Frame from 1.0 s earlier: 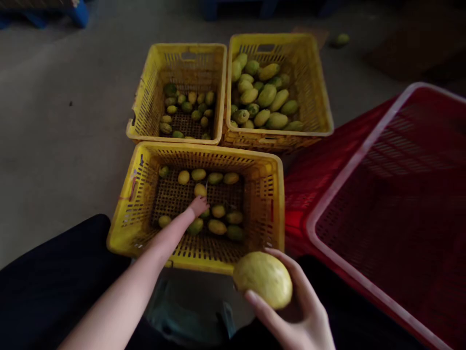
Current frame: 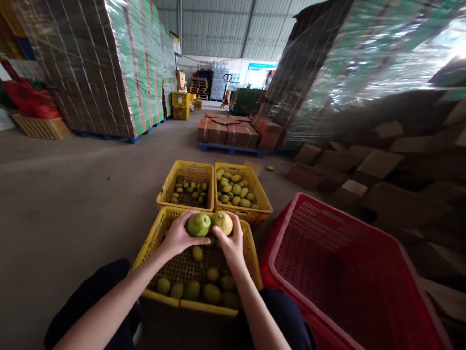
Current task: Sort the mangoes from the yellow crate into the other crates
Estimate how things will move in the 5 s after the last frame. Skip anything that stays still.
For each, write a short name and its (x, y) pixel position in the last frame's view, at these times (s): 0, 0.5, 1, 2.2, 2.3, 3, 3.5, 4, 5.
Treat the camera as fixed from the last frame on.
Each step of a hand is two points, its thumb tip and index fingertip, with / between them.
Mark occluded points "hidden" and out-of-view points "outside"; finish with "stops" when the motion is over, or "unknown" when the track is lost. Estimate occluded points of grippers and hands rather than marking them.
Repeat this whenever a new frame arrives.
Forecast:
yellow mango: (221, 224) (232, 228) (225, 226) (201, 217) (200, 216) (199, 217) (198, 214) (197, 225) (203, 252)
green mango: (199, 225) (207, 218) (199, 211) (192, 233) (199, 238) (222, 220) (220, 223) (226, 234) (269, 238)
left hand: (210, 240)/(203, 216) (218, 235)/(211, 207) (193, 201)/(207, 203) unknown
right hand: (212, 226)/(222, 216) (215, 233)/(238, 216) (237, 212)/(227, 217) (185, 241)/(195, 220) (191, 240)/(202, 220) (213, 226)/(230, 209) (227, 213)/(220, 216) (239, 216)/(222, 218) (276, 230)/(267, 225)

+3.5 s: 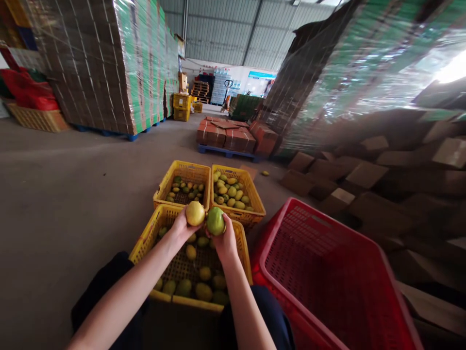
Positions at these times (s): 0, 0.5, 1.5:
yellow mango: (194, 213) (194, 222) (198, 249)
green mango: (216, 222) (220, 233) (260, 239)
left hand: (191, 203)/(196, 204) (196, 200)/(200, 207) (189, 232)/(194, 239)
right hand: (223, 213)/(215, 215) (234, 216)/(218, 216) (268, 231)/(259, 226)

